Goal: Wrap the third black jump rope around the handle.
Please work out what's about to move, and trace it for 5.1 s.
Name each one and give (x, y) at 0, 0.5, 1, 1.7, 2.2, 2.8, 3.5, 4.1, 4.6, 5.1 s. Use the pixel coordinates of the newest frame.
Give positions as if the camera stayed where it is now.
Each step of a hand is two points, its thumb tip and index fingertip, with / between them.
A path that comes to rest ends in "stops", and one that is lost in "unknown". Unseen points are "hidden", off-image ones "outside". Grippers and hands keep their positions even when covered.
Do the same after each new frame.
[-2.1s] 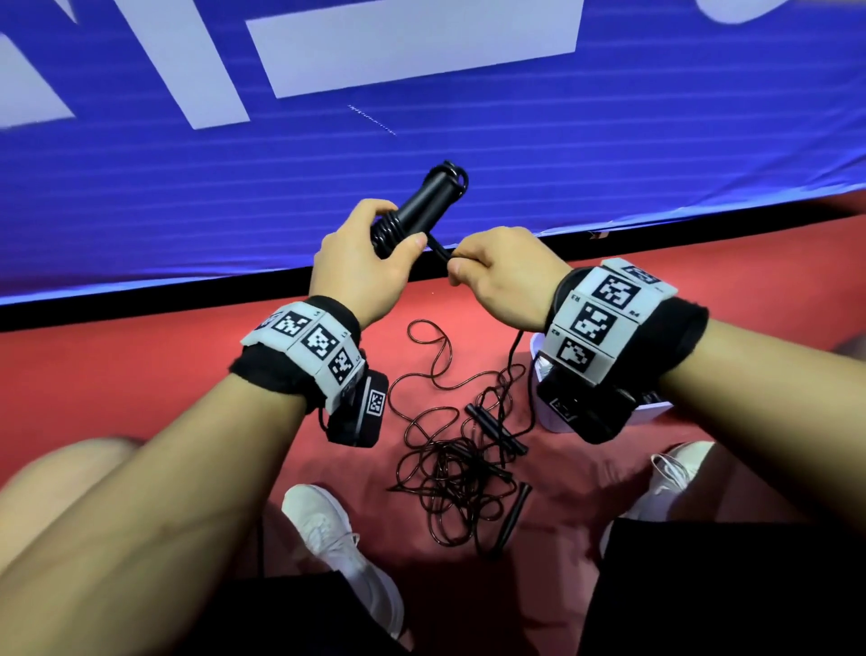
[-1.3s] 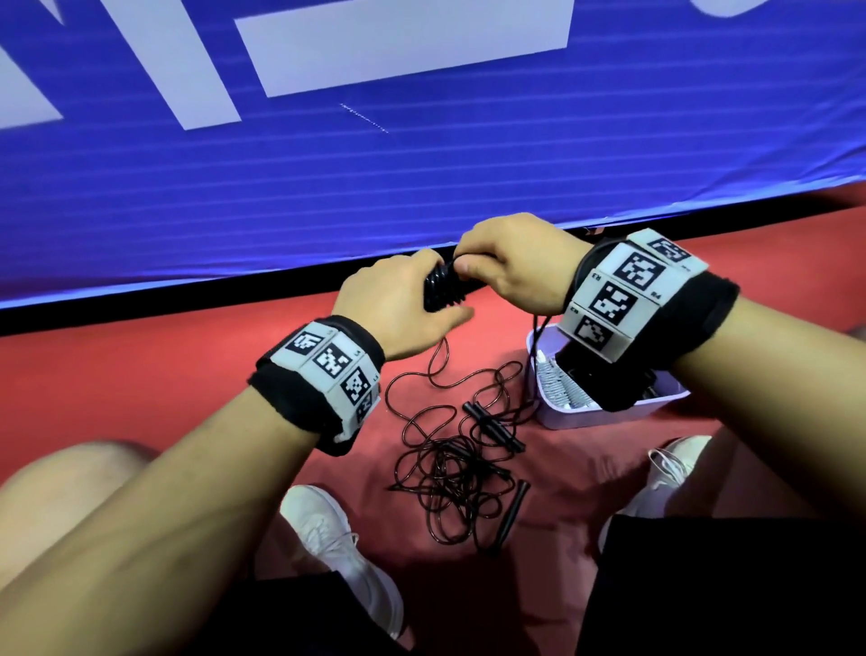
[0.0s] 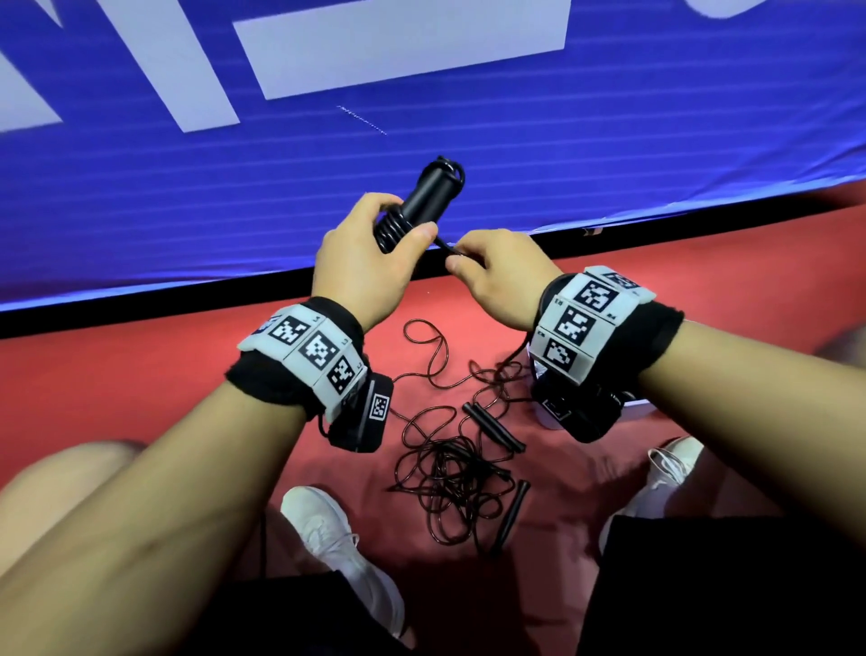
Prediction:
black jump rope: (413, 216) (401, 225) (438, 280) (460, 265) (399, 223) (404, 243) (449, 291) (446, 251) (416, 227) (418, 239)
left hand: (434, 224)/(409, 211) (415, 231)/(392, 219) (456, 292)/(448, 268) (487, 284)/(465, 250) (417, 229)/(395, 206) (423, 253)/(413, 253) (475, 306)/(455, 288) (471, 259)/(455, 201) (439, 232)/(418, 195) (439, 245)/(427, 234)
right hand: (447, 252)/(455, 268) (454, 263)/(460, 276) (456, 253)/(452, 262) (478, 272)/(491, 272) (454, 267)/(450, 276) (442, 277)/(455, 295) (463, 251)/(455, 260) (469, 248)/(468, 267) (450, 253)/(445, 270) (449, 265)/(453, 289)

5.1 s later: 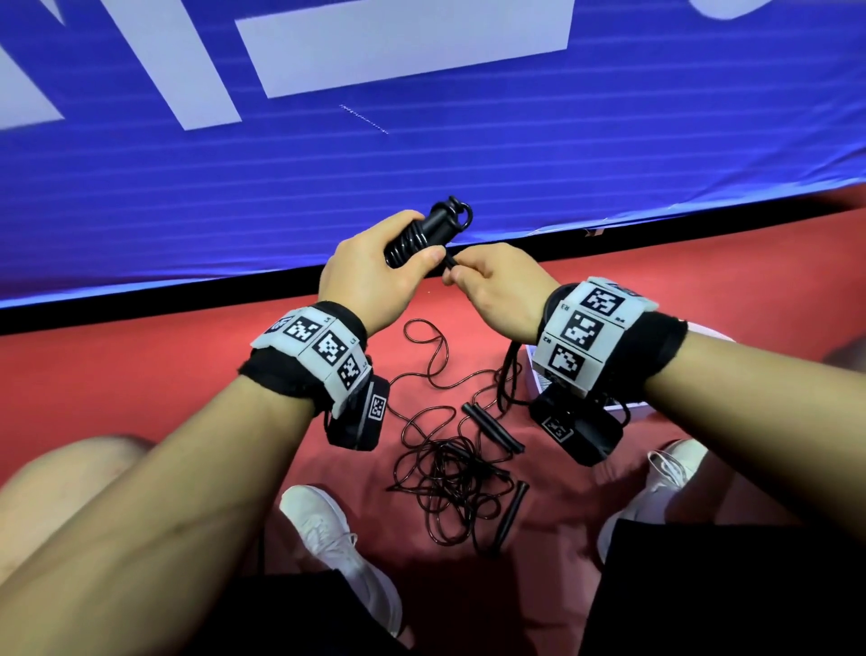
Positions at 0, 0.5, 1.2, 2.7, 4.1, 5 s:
black jump rope: (418, 239) (405, 242) (457, 281) (398, 250) (435, 274) (415, 232)
left hand: (439, 246)/(427, 234) (422, 249)/(405, 233) (490, 293)/(470, 264) (416, 214)/(414, 225) (462, 291)/(442, 261) (438, 227)/(427, 197)
right hand: (449, 266)/(453, 289) (454, 291)/(462, 291) (475, 232)/(477, 245) (446, 286)/(465, 220) (458, 250)/(455, 260) (447, 268)/(439, 270)

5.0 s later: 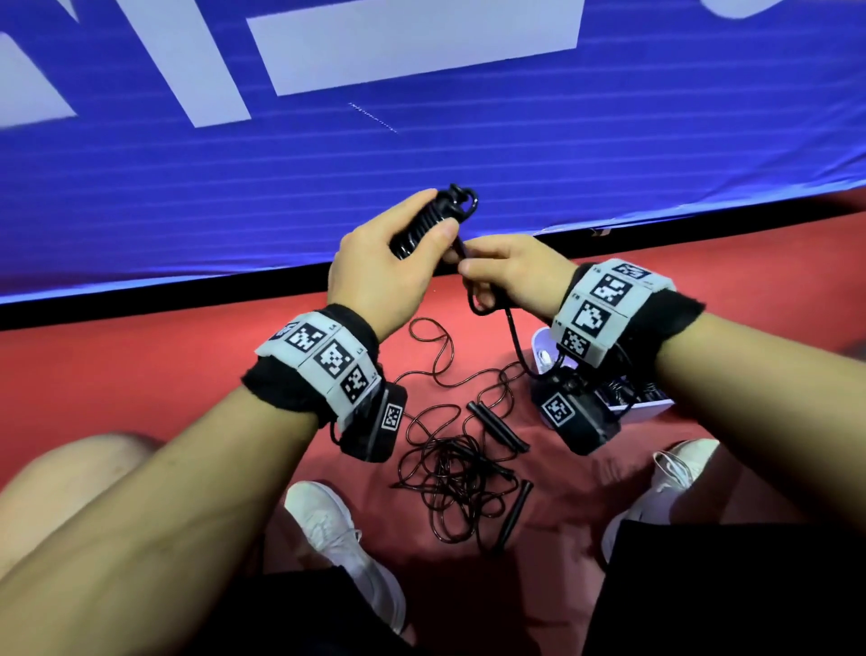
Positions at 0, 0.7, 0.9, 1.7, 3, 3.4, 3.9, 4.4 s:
black jump rope: (425, 229) (400, 228) (406, 238) (452, 285) (453, 247) (437, 244) (435, 243) (442, 251)
left hand: (448, 224)/(437, 194) (418, 223)/(401, 197) (424, 235)/(404, 205) (490, 289)/(472, 282) (463, 242)/(446, 203) (460, 232)/(441, 197) (452, 236)/(427, 213) (460, 252)/(441, 218)
right hand: (455, 265)/(448, 268) (470, 286)/(476, 306) (450, 278)/(476, 294) (462, 267)/(473, 280) (482, 255)/(466, 262) (465, 250)/(481, 273) (468, 240)/(480, 261) (468, 250)/(447, 235)

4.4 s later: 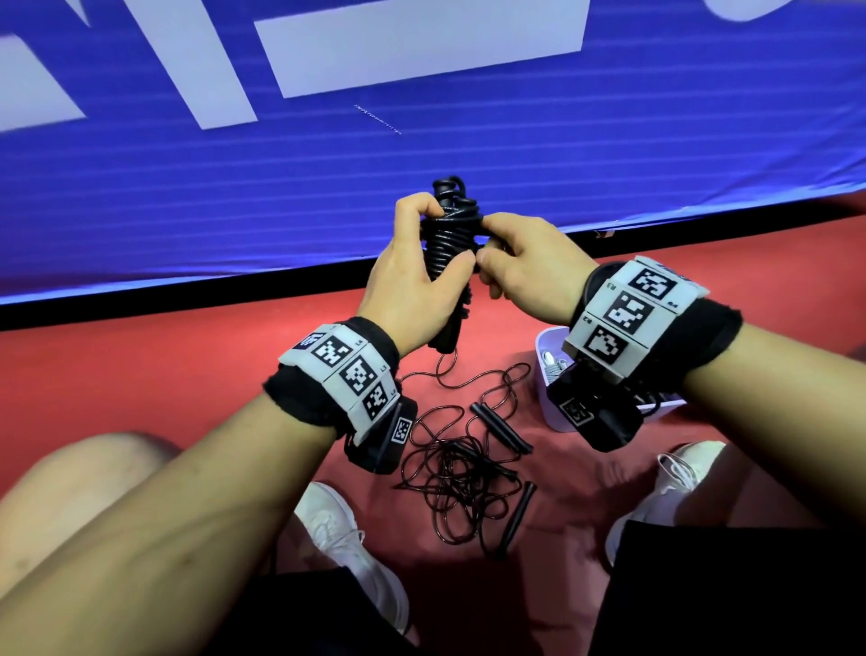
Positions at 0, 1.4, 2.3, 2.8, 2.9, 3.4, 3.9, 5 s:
black jump rope: (449, 252) (459, 263) (457, 258) (457, 260) (463, 260) (462, 256) (469, 254) (474, 251)
left hand: (467, 253)/(449, 219) (485, 269)/(486, 240) (481, 254)/(489, 228) (472, 249)/(487, 232) (469, 240)/(484, 226) (469, 249)/(483, 237) (466, 234)/(479, 230) (484, 249)/(481, 235)
right hand: (474, 251)/(453, 236) (484, 265)/(497, 254) (484, 260)/(497, 235) (472, 259)/(486, 242) (477, 251)/(490, 237) (472, 254)/(490, 249) (479, 234)/(501, 243) (494, 241)/(486, 246)

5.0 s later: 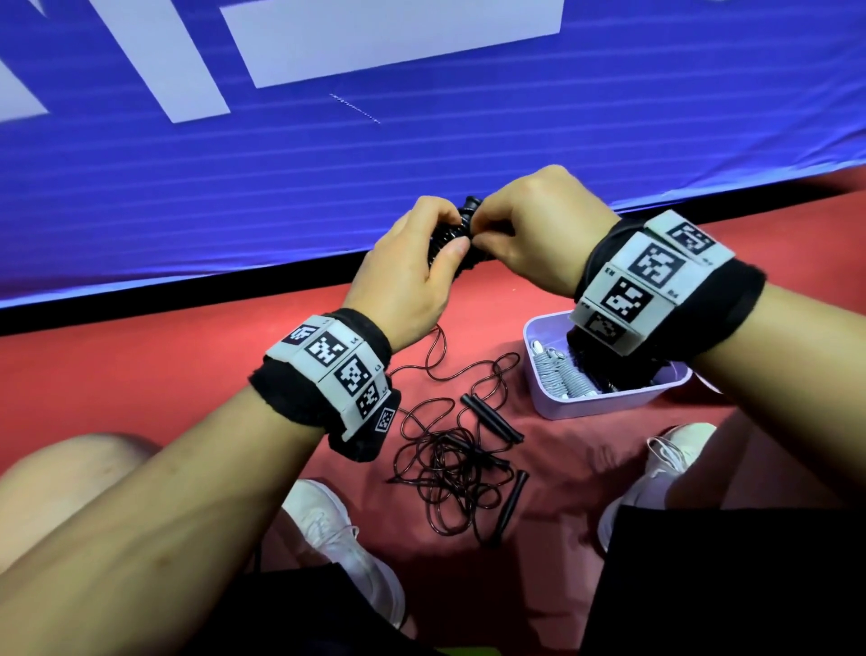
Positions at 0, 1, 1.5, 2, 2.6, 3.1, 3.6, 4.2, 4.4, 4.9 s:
black jump rope: (452, 239) (458, 231) (445, 236) (469, 241) (466, 232) (479, 234) (480, 231) (462, 239) (462, 240) (457, 222)
left hand: (462, 237)/(459, 223) (457, 227)/(462, 221) (467, 228)/(451, 189) (486, 244)/(490, 206) (478, 242)/(484, 212) (484, 236)/(491, 229) (481, 208)/(489, 208) (478, 211)/(476, 192) (477, 215)/(476, 171) (474, 214)/(465, 165)
right hand: (472, 228)/(465, 233) (481, 218)/(481, 222) (471, 233)/(476, 204) (500, 224)/(517, 220) (501, 198)/(506, 218) (500, 226)/(504, 232) (520, 214)/(529, 213) (488, 235)/(493, 233) (486, 228)/(494, 230) (478, 211)/(495, 222)

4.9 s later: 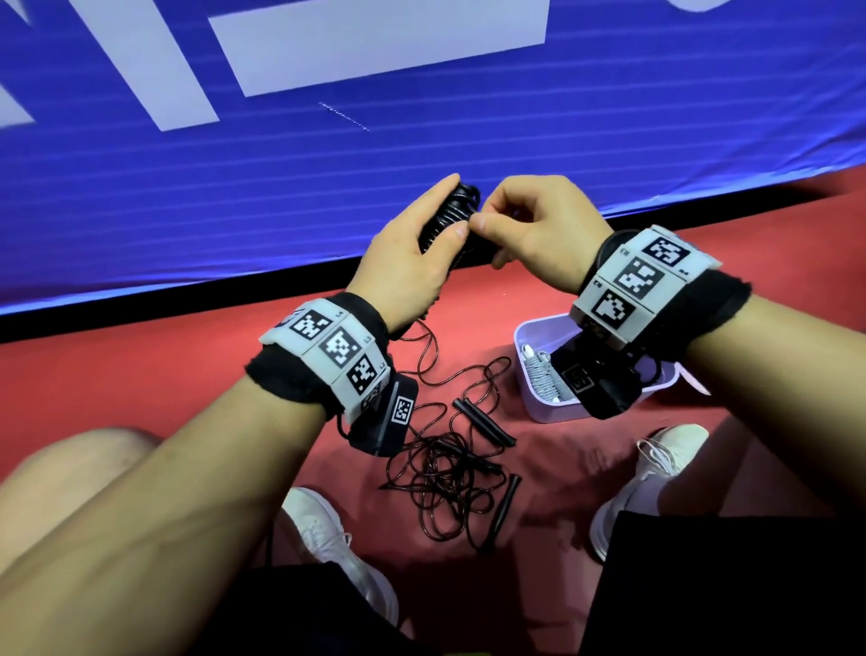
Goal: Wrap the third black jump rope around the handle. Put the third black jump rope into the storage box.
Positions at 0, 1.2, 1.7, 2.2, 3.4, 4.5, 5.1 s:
black jump rope: (444, 230) (444, 231) (443, 217) (467, 224) (588, 267) (583, 359) (580, 368)
left hand: (461, 222)/(451, 174) (457, 236)/(452, 176) (456, 223)/(445, 160) (479, 234)/(472, 173) (593, 259)/(575, 222) (573, 367)/(574, 343) (461, 372)/(457, 369)
right hand: (464, 219)/(481, 230) (473, 240)/(475, 259) (489, 224)/(489, 227) (494, 222)/(502, 248) (604, 274)/(619, 254) (594, 376)/(594, 360) (498, 384)/(489, 390)

